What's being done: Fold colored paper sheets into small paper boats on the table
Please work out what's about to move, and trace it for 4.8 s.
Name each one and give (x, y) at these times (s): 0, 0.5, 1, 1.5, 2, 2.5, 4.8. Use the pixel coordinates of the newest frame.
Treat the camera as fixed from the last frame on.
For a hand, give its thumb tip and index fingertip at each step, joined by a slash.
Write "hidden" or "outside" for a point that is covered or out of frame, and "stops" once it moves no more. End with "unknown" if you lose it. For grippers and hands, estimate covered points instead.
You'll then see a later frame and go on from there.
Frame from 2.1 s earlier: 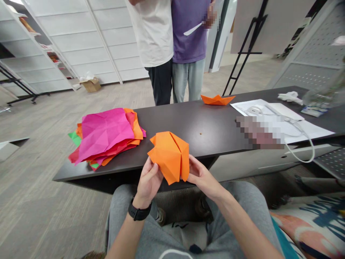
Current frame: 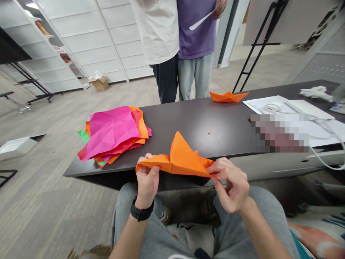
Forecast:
orange origami paper: (178, 160) (188, 169) (187, 167) (191, 156) (197, 158) (195, 156) (106, 123)
left hand: (158, 166)/(150, 165) (162, 192)/(158, 187) (157, 157)/(152, 154) (175, 178)/(175, 158) (158, 162)/(158, 151) (145, 159)/(143, 150) (97, 133)/(103, 129)
right hand: (212, 182)/(216, 186) (217, 172)/(219, 170) (233, 180)/(209, 156) (201, 164)/(200, 154) (220, 158)/(218, 150) (218, 169)/(208, 160) (211, 152)/(209, 156)

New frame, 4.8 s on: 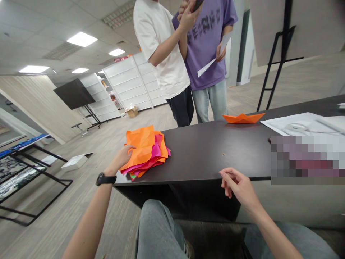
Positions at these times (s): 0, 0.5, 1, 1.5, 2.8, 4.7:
orange origami paper: (243, 119) (243, 119) (243, 119) (243, 119) (210, 135) (208, 186)
right hand: (220, 171)/(221, 176) (219, 175)/(220, 181) (223, 175)/(225, 180) (241, 162)/(239, 167) (222, 144)/(226, 139) (220, 201)/(211, 189)

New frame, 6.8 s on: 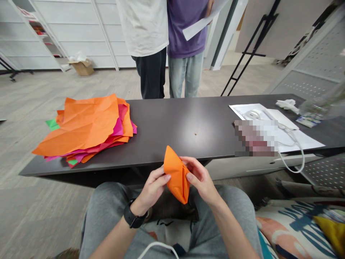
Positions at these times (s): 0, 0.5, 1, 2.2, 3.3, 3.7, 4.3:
orange origami paper: (176, 175) (179, 170) (177, 174) (181, 185) (181, 204) (175, 213) (176, 193)
left hand: (169, 179)/(176, 173) (174, 174)/(175, 163) (168, 173)/(169, 170) (168, 172)/(166, 162) (168, 173)/(157, 191) (166, 176)/(166, 189) (162, 190)/(172, 187)
right hand: (186, 176)/(178, 160) (188, 173)/(181, 158) (188, 173)/(184, 162) (187, 166)/(187, 169) (175, 178)/(178, 186) (178, 182)/(176, 169) (198, 185)/(189, 189)

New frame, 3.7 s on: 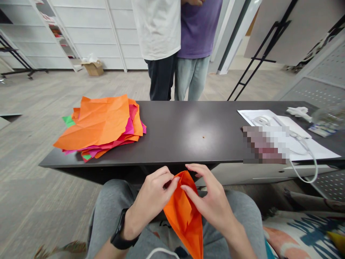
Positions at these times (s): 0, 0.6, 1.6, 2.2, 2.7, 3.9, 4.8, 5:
orange origami paper: (185, 212) (187, 193) (188, 184) (185, 185) (185, 182) (199, 206) (184, 199) (178, 176)
left hand: (175, 176)/(175, 189) (173, 189)/(183, 187) (170, 211)/(180, 218) (179, 199)/(178, 170) (175, 187)/(163, 194) (171, 200)/(171, 211) (148, 187)/(150, 190) (153, 170)/(153, 174)
right hand: (187, 183)/(186, 170) (208, 187)/(201, 190) (207, 196)/(195, 203) (204, 206)/(199, 183) (196, 187)/(196, 188) (221, 223)/(219, 235) (209, 197)/(203, 198) (224, 205)/(206, 189)

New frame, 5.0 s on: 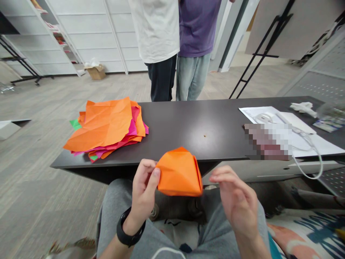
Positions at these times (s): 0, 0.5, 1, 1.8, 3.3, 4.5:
orange origami paper: (180, 173) (180, 177) (180, 180) (168, 169) (176, 193) (182, 198)
left hand: (156, 169)/(156, 173) (176, 189)/(180, 173) (168, 180)/(169, 168) (164, 173)/(158, 162) (159, 174)/(163, 176) (159, 184)/(160, 180)
right hand: (223, 200)/(207, 185) (190, 174)/(185, 166) (194, 168)/(186, 168) (200, 177)/(196, 180) (185, 197)/(185, 180) (205, 174)/(199, 173)

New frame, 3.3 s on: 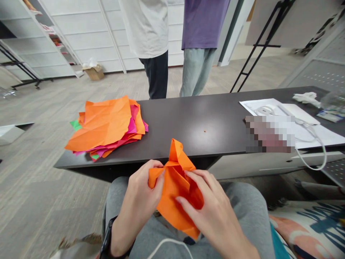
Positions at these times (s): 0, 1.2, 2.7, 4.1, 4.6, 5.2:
orange origami paper: (177, 189) (183, 192) (207, 194) (183, 175) (197, 170) (195, 175)
left hand: (159, 170)/(163, 172) (160, 180)/(160, 176) (178, 217)/(193, 220) (179, 171)/(176, 160) unknown
right hand: (186, 192)/(185, 176) (206, 168)/(199, 168) (239, 194)/(228, 186) (190, 193)/(187, 184) (219, 168)/(213, 171) (238, 160)/(227, 156)

